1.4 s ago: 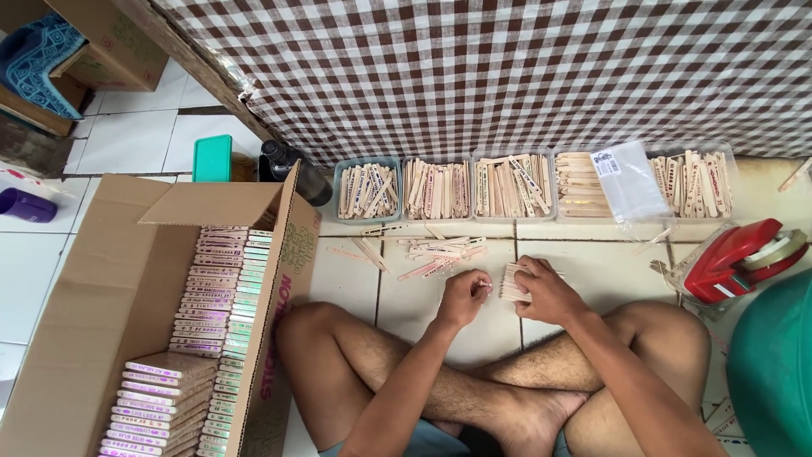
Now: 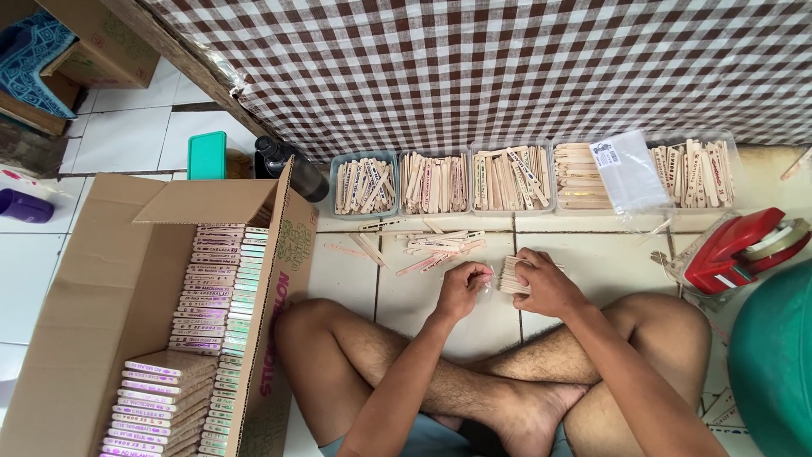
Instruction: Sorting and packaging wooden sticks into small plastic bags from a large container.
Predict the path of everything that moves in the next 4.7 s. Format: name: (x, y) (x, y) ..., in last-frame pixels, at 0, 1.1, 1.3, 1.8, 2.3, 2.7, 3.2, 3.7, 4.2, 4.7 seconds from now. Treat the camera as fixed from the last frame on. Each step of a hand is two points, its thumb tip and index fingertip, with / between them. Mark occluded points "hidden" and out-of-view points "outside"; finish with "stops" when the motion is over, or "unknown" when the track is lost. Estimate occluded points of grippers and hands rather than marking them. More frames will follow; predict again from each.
small clear plastic bag: (483, 286) (454, 274) (453, 274) (454, 278) (454, 278) (466, 274) (467, 273) (465, 276) (465, 277) (476, 280)
left hand: (488, 274)/(491, 274) (494, 276)/(488, 269) (498, 277)/(491, 270) (497, 284)/(492, 270) (499, 280)/(493, 269) (489, 286)/(489, 271) (495, 293)/(495, 265) (496, 292)/(493, 264) (499, 297)/(493, 262) (505, 304)/(484, 269)

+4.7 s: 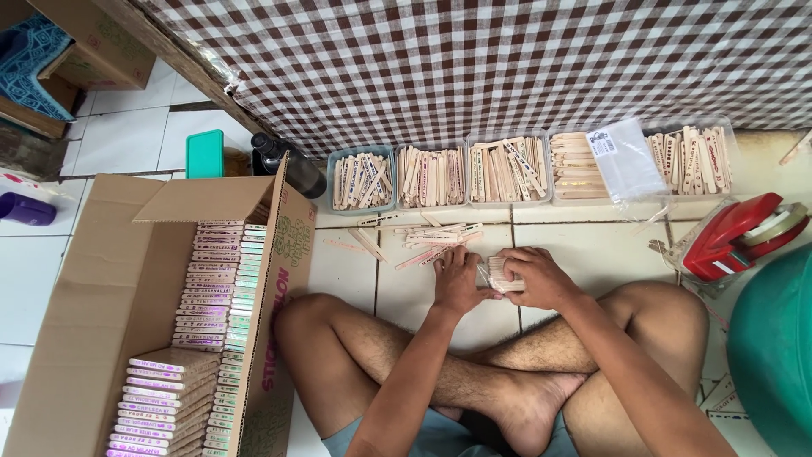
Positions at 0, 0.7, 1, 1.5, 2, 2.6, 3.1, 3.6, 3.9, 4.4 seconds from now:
small clear plastic bag: (472, 273) (482, 291) (480, 295) (477, 299) (472, 304) stops
left hand: (501, 296)/(479, 262) (487, 270)/(480, 263) (486, 270)/(480, 265) (482, 272)/(478, 263) (484, 270)/(479, 261) (483, 267)/(475, 261) (483, 263)/(473, 258) (481, 270)/(469, 259) (479, 268)/(467, 261) (480, 274)/(469, 263)

